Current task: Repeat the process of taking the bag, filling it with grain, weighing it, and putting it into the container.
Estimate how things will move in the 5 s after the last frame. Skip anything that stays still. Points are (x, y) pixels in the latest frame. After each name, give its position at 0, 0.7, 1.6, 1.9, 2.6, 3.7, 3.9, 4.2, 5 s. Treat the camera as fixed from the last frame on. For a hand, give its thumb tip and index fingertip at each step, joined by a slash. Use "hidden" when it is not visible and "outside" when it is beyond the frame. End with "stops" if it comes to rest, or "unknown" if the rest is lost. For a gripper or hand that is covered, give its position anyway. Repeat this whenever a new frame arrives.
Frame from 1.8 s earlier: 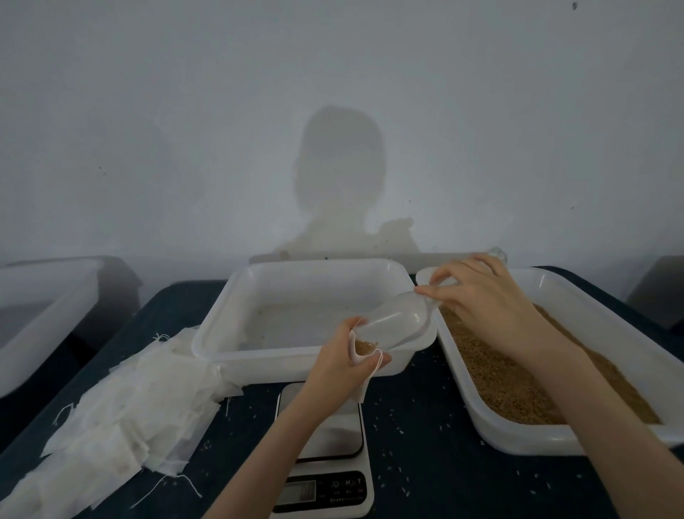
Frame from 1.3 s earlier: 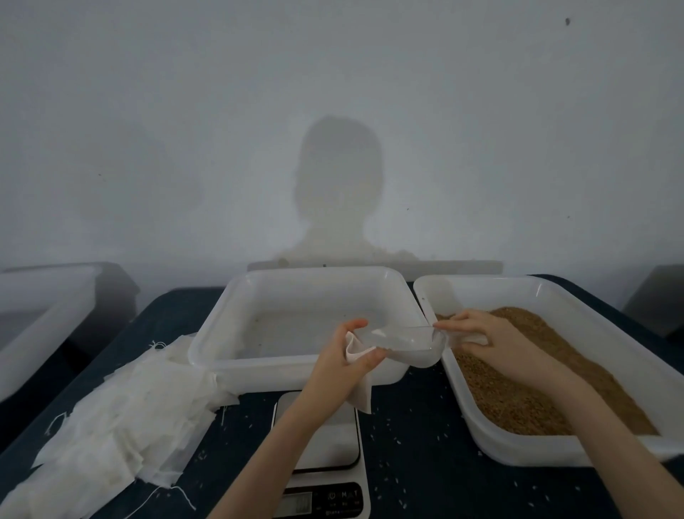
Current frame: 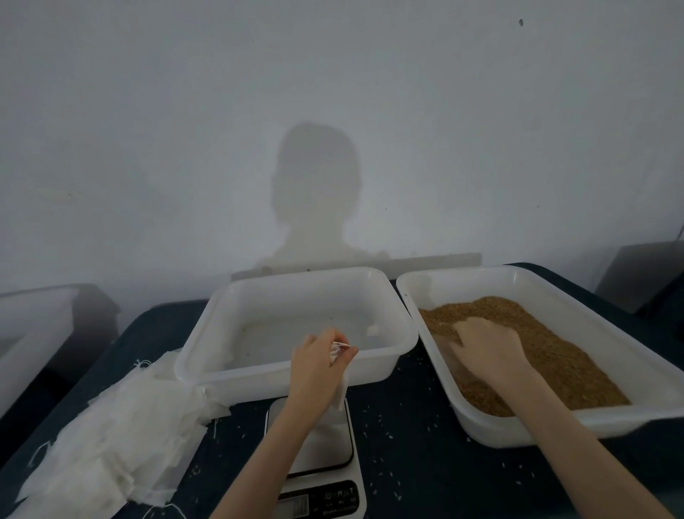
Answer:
clear plastic scoop: (453, 345) (480, 375) stops
small white drawstring bag: (339, 375) (311, 417) (307, 423) (308, 420) (308, 420) (287, 334) (290, 332) (289, 359) (295, 358)
left hand: (355, 345)/(350, 350) (308, 400)/(310, 398) (297, 432)/(290, 390) (230, 411)/(244, 407) (236, 421)/(248, 425) (244, 424)/(254, 427) (245, 425)/(254, 428) (243, 424)/(252, 426) (125, 409)/(128, 399)
right hand: (452, 333)/(465, 348) (308, 400)/(316, 407) (325, 420)/(319, 394) (351, 413)/(343, 393) (355, 415)/(343, 401) (288, 300)/(281, 300) (292, 321)/(290, 320) (291, 353)/(295, 361) (265, 436)/(262, 440)

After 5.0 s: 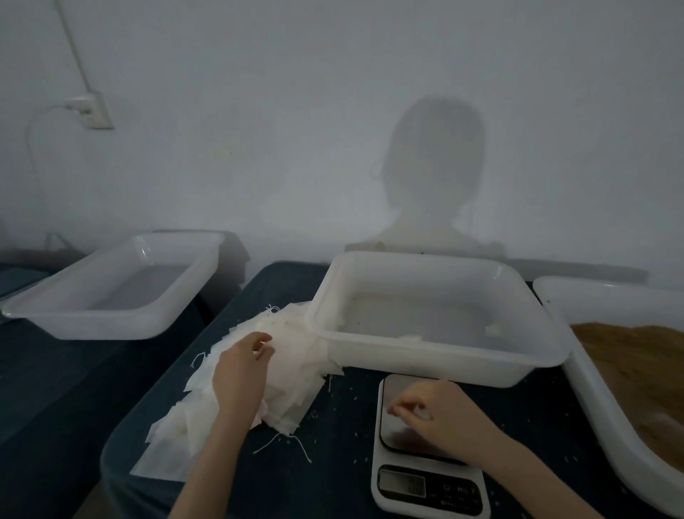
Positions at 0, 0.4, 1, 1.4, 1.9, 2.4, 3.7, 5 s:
clear plastic scoop: (654, 418) (654, 418) (654, 418) (654, 418) (654, 418) (654, 418) (674, 412) outside
small white drawstring bag: (284, 334) (294, 330) (401, 360) (437, 366) (448, 378) (464, 384) (576, 378) (556, 378)
left hand: (266, 344)/(268, 336) (277, 333)/(276, 319) (388, 372)/(374, 355) (456, 403)/(432, 320) (457, 394)/(456, 358) (485, 402)/(480, 370) (577, 391)/(575, 384) (555, 391)/(553, 385)
right hand: (388, 406)/(383, 408) (380, 400)/(367, 394) (415, 379)/(406, 374) (453, 362)/(456, 343) (460, 370)/(472, 373) (480, 379)/(464, 378) outside outside

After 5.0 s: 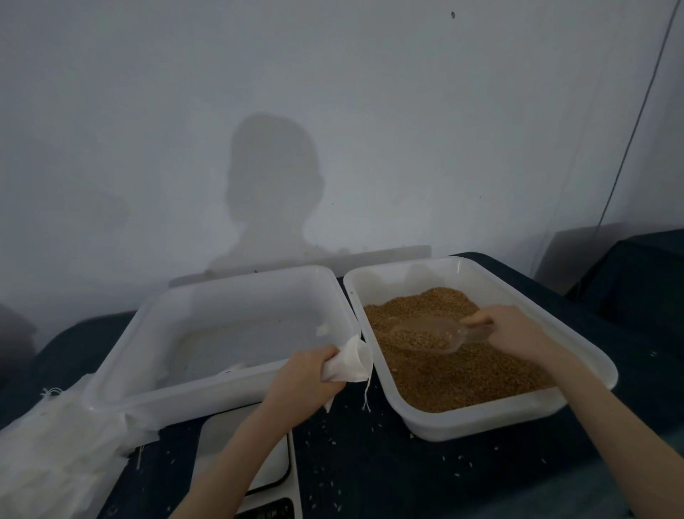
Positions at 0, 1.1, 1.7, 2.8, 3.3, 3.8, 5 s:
clear plastic scoop: (440, 335) (402, 339) (387, 349) (345, 302) (342, 306) (391, 324) (385, 364)
small white drawstring bag: (348, 364) (325, 359) (329, 367) (326, 357) (313, 360) (273, 400) (251, 424)
left hand: (347, 377)/(343, 372) (329, 371)/(320, 365) (347, 380)/(333, 341) (349, 352)/(321, 353) (328, 354)/(308, 356) (270, 378)/(280, 378) (176, 433)/(190, 427)
right hand: (482, 337)/(453, 329) (451, 345)/(418, 326) (428, 349)/(394, 331) (378, 267)/(332, 272) (401, 279)/(351, 276) (412, 335)/(416, 338) (293, 396)/(294, 404)

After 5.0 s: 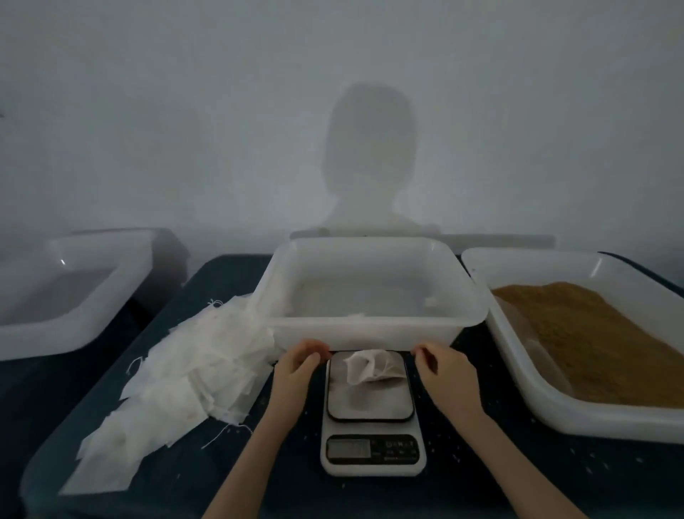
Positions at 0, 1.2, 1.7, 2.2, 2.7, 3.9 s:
small white drawstring bag: (374, 367) (368, 369) (366, 297) (389, 311) hidden (355, 315)
left hand: (316, 357)/(329, 354) (312, 367)/(325, 368) (312, 368)/(325, 368) (311, 369)/(325, 369) (305, 362)/(314, 356) (296, 311)/(296, 306)
right hand: (416, 352)/(415, 360) (358, 388)/(357, 358) (386, 272)/(383, 275) (404, 308)/(393, 308) (348, 320)/(335, 330) (325, 353)/(323, 339)

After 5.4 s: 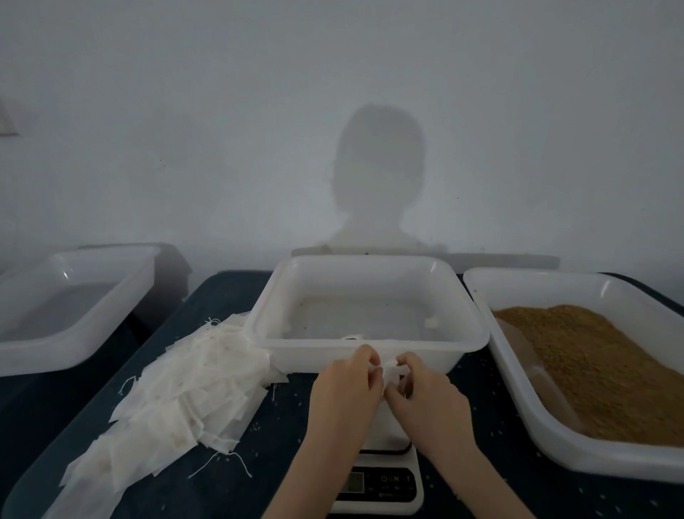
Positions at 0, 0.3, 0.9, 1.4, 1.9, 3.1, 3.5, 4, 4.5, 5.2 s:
clear plastic scoop: (535, 369) (535, 369) (535, 369) (535, 369) (535, 369) hidden (535, 361) (598, 359) (563, 366) (555, 313)
small white drawstring bag: (391, 378) (391, 379) (392, 379) (396, 380) (356, 365) (431, 379) (471, 375) (470, 376) (473, 380) (457, 372)
left hand: (380, 357)/(379, 357) (396, 365)/(398, 374) (389, 376)/(388, 369) (392, 368)/(388, 375) (398, 370)/(400, 370) (438, 393)/(419, 387) (474, 387)/(461, 375) (474, 387)/(462, 378) (474, 394)/(460, 391) (461, 383)/(449, 386)
right hand: (382, 375)/(390, 368) (385, 366)/(383, 391) (400, 377)/(383, 385) (407, 375)/(392, 373) (388, 386)/(390, 409) (475, 348)/(476, 357) (533, 403)/(557, 392) (660, 360)/(627, 349) (577, 366)/(581, 372) (583, 329)/(578, 338)

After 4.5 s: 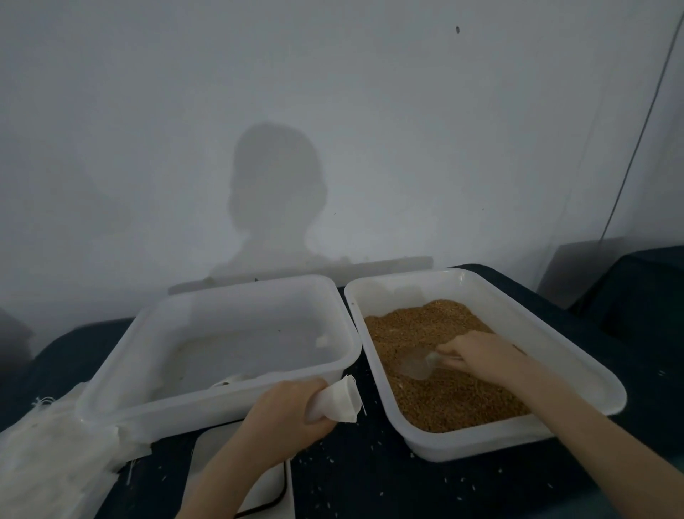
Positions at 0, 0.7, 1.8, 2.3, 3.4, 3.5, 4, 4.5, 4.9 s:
clear plastic scoop: (423, 363) (408, 317) (338, 388) (322, 380) (318, 340) (323, 342) (429, 343) (446, 376) (456, 358)
small white drawstring bag: (336, 402) (321, 398) (270, 402) (265, 401) (286, 385) (286, 385) (308, 383) (335, 385) (326, 386)
left hand: (339, 417)/(323, 418) (325, 409)/(312, 416) (288, 415)/(288, 376) (294, 419)/(270, 385) (314, 394)/(292, 380) (313, 393)/(294, 378) (333, 392)/(311, 379) (363, 396)/(340, 381) (353, 398)/(330, 388)
right hand: (434, 361)/(440, 363) (429, 327)/(433, 334) (374, 382)/(351, 371) (358, 371)/(340, 359) (347, 296)/(334, 302) (354, 302)/(345, 306) (468, 337)/(449, 325) (469, 361)/(453, 357) (490, 350)/(469, 340)

